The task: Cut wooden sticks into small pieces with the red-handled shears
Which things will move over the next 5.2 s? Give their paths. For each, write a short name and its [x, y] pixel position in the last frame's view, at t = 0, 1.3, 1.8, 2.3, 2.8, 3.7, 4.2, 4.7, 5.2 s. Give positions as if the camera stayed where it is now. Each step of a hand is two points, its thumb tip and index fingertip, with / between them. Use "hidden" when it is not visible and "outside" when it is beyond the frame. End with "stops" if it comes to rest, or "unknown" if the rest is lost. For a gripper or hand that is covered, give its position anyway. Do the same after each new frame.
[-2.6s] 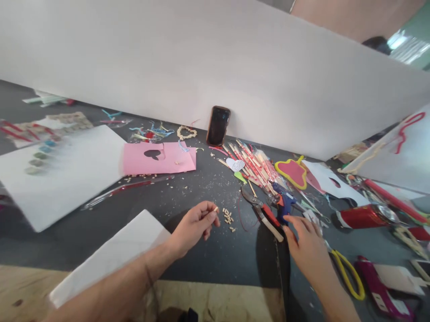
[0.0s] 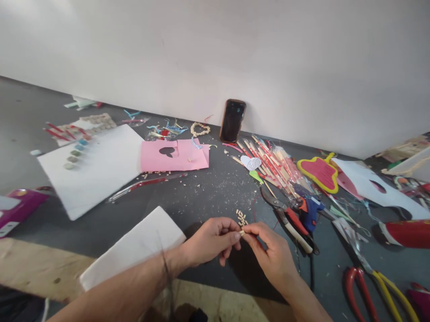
right hand: [246, 234]/[242, 232] [246, 232]/[244, 238] [246, 231]/[244, 240] [248, 233]/[243, 235] [246, 235]/[243, 237] [246, 232]/[245, 238] [247, 232]/[246, 240] stops

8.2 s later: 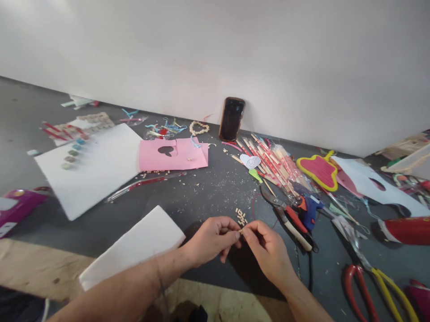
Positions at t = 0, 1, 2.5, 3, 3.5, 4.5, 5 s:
red-handled pruning shears: [286, 215] [286, 215] [286, 215] [286, 215] [284, 213] [262, 223] [256, 224]
short wooden stick: [239, 232] [239, 231] [235, 221] [237, 222] [234, 222] [226, 204] [230, 209]
left hand: [242, 232]/[241, 236] [242, 232]/[241, 238] [237, 221]/[235, 228] [238, 223]/[235, 227] [237, 223]/[235, 227] [227, 205]/[227, 212] [229, 210]/[230, 217]
right hand: [245, 230]/[243, 236] [246, 229]/[243, 237] [253, 225]/[248, 226] [279, 229]/[272, 224] [292, 224]/[290, 226] [276, 244]/[261, 227] [272, 248]/[256, 232]

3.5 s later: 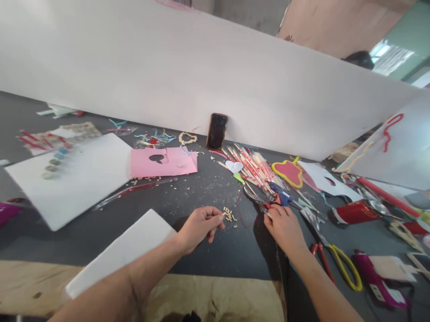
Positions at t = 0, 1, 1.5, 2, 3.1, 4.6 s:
red-handled pruning shears: [261, 204] [245, 213] [240, 214] [240, 215] [240, 219] [240, 221]
short wooden stick: [222, 215] [215, 199] [218, 204] [217, 205] [218, 210] [218, 212]
left hand: [225, 215]/[223, 220] [216, 199]/[216, 206] [218, 204]/[218, 210] [220, 205]/[218, 212] [220, 208]/[220, 215] [221, 210]/[219, 221]
right hand: [268, 214]/[268, 216] [257, 231]/[245, 219] [254, 235]/[241, 224] [254, 235]/[243, 226] [252, 229]/[243, 214] [252, 233]/[241, 215]

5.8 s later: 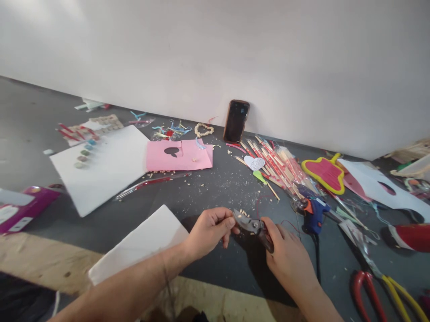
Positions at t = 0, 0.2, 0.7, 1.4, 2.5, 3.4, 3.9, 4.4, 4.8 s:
red-handled pruning shears: [259, 229] [260, 228] [259, 230] [259, 231] [259, 230] [259, 233] [266, 227] [284, 225] [286, 228]
short wooden stick: [234, 219] [234, 220] [233, 222] [233, 221] [232, 220] [233, 221] [233, 214] [232, 210] [229, 209]
left hand: [238, 218]/[236, 228] [237, 218]/[237, 223] [237, 219]/[236, 228] [237, 218]/[233, 230] [235, 218]/[234, 230] [236, 218]/[232, 232] [234, 213]/[233, 223] [233, 209]/[235, 214] [232, 210]/[235, 210]
right hand: [274, 243]/[262, 220] [274, 240]/[263, 216] [274, 245]/[263, 213] [271, 243]/[259, 215] [270, 242]/[261, 211] [274, 249]/[258, 222] [272, 235]/[267, 212] [284, 233]/[288, 215] [278, 198]/[273, 194]

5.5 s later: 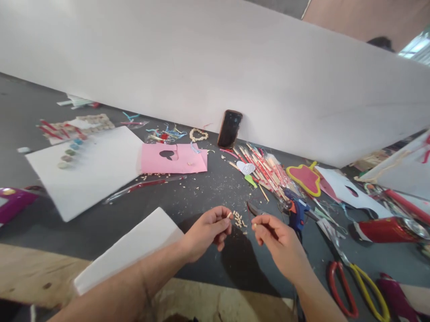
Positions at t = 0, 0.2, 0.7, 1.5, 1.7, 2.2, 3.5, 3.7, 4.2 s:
short wooden stick: [229, 216] [231, 222] [232, 227] [234, 231] [233, 231] [233, 229] [238, 227] [237, 231] [239, 235]
tiny wooden piece: [254, 226] [246, 230] [240, 232] [240, 236] [239, 235] [240, 234] [243, 224] [242, 230] [242, 235]
left hand: [234, 218]/[232, 220] [239, 227]/[236, 231] [241, 229]/[234, 236] [240, 232]/[235, 241] [241, 232]/[236, 239] [241, 231]/[235, 239] [239, 227]/[236, 230] [241, 231]/[237, 235] [241, 235]/[239, 239]
right hand: [257, 221]/[253, 221] [250, 230]/[247, 231] [246, 233]/[242, 232] [245, 236]/[241, 237] [247, 234]/[245, 238] [247, 235]/[242, 235] [253, 226]/[247, 218] [246, 231]/[242, 231] [245, 235]/[241, 239]

